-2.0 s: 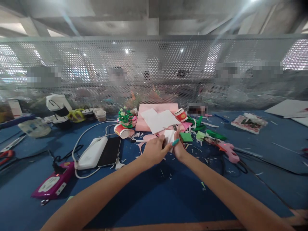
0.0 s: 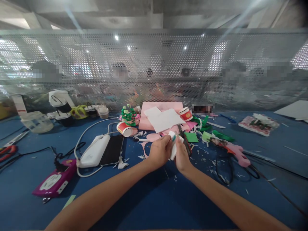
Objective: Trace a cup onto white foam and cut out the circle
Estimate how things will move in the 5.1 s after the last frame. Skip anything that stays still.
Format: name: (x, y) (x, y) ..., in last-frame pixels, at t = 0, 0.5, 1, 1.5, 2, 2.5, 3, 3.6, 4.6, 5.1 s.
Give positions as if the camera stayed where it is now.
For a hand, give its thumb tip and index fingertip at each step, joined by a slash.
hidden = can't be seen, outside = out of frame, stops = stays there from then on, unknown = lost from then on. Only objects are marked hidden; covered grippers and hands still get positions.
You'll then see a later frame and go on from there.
white foam piece with traced circle: (174, 144) (172, 143) (172, 140) (166, 138) (164, 140) (164, 141) (168, 146) (176, 136) (175, 134) (179, 131)
small white foam strip: hidden hidden hidden hidden hidden hidden (140, 126) (146, 132) hidden hidden
left hand: (170, 140)/(171, 145) (165, 134)/(165, 137) (158, 128)/(158, 131) (153, 125)/(153, 129) (153, 125)/(153, 128) (153, 126)/(154, 127) (137, 121)/(138, 124) (146, 127)/(148, 128) (159, 129)/(159, 136) (155, 126)/(157, 130)
right hand: (176, 137)/(169, 131) (177, 136)/(171, 129) (177, 134)/(170, 128) (168, 137)/(164, 133) (164, 140)/(160, 136) (164, 143)/(159, 141) (169, 150)/(166, 142) (180, 133)/(176, 127) (178, 135)/(173, 129) (184, 131)/(176, 126)

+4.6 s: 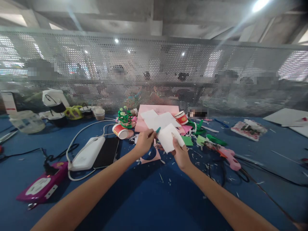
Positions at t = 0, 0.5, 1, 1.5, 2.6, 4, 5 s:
white foam piece with traced circle: (170, 138) (174, 135) (175, 134) (175, 134) (177, 131) (180, 132) (157, 140)
left hand: (155, 132)/(155, 139) (152, 129)/(153, 134) (169, 142)/(168, 143) (170, 143)/(172, 138) (156, 129)/(156, 129) (148, 135)/(153, 121) (155, 140)/(157, 129)
right hand: (173, 138)/(169, 133) (180, 135)/(172, 130) (184, 132)/(171, 129) (179, 134)/(173, 128) (188, 127)/(169, 124) (180, 135)/(170, 134) (173, 141)/(172, 132)

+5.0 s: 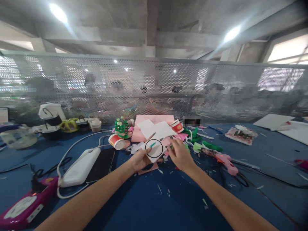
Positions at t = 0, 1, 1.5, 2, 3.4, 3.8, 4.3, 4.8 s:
white foam piece with traced circle: (154, 148) (154, 152) (154, 156) (153, 152) (155, 152) (155, 152) (157, 154) (158, 155)
red and black scissors: hidden (187, 151) (191, 136) (184, 150) (179, 165) stops
left hand: (152, 148)/(154, 137) (145, 142)/(156, 139) (146, 142)/(162, 147) (142, 141)/(159, 144) (149, 147)/(163, 148) (149, 149)/(163, 149) (149, 157)/(162, 150) (152, 161)/(164, 154)
right hand: (170, 148)/(168, 140) (181, 146)/(183, 143) (189, 138)/(189, 143) (179, 146)/(179, 149) (174, 153)/(172, 162) (175, 154)/(172, 163) (173, 155)/(170, 167) (173, 156)/(173, 172)

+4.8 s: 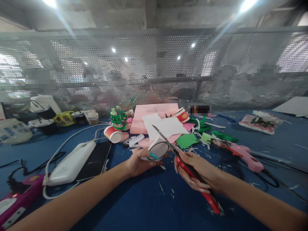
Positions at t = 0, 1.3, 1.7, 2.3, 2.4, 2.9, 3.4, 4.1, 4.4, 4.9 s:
left hand: (150, 156)/(165, 148) (165, 156)/(165, 151) (164, 157)/(164, 153) (166, 159)/(166, 153) (165, 158)/(165, 152) (162, 153)/(159, 146) (163, 155)/(162, 150) (164, 158)/(163, 154) (165, 159)/(165, 155) (160, 151)/(159, 147)
right hand: (176, 151)/(177, 170) (177, 147)/(179, 162) (178, 146)/(178, 162) (177, 146)/(183, 166) (177, 145)/(182, 166) stops

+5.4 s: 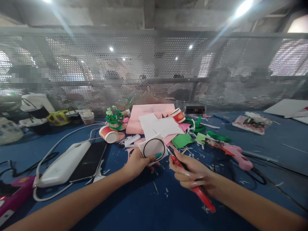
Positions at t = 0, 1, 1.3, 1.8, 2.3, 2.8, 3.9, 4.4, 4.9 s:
left hand: (161, 157)/(159, 153) (162, 163)/(162, 160) (162, 159)/(161, 154) (158, 154)/(157, 151) (156, 152)/(155, 149) (158, 155)/(157, 150) (158, 156)/(157, 155) (158, 156)/(157, 158) (156, 151)/(154, 145)
right hand: (173, 147)/(175, 165) (175, 147)/(181, 165) (174, 145)/(184, 166) (171, 147)/(170, 162) (171, 147)/(170, 163) (173, 149)/(173, 165) (172, 150)/(170, 166) stops

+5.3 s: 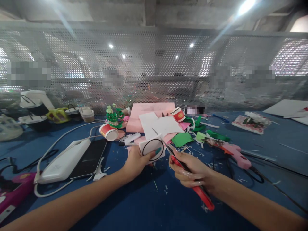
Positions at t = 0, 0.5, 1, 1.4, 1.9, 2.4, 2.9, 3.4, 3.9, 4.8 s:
white foam piece with traced circle: (153, 149) (155, 152) (153, 150) (157, 154) (154, 149) (153, 148) (155, 152) (150, 147) (156, 151) (154, 146)
red and black scissors: (181, 166) (182, 166) (182, 168) (181, 165) (182, 156) (181, 165) (181, 167) (180, 168) (181, 165) (181, 163)
left hand: (157, 153)/(157, 148) (159, 156)/(159, 154) (158, 153)/(156, 152) (160, 158)/(160, 157) (158, 151)/(152, 141) (157, 151)/(154, 145) (159, 156)/(160, 150) (155, 150)/(153, 145) (158, 153)/(157, 150) (157, 150)/(152, 142)
right hand: (172, 145)/(173, 165) (172, 146)/(173, 165) (172, 151)/(171, 166) (174, 145)/(174, 163) (178, 142)/(175, 156) (172, 148)/(171, 163) (173, 151)/(171, 164) (171, 151)/(168, 163) (171, 148)/(167, 162) (174, 147)/(171, 160)

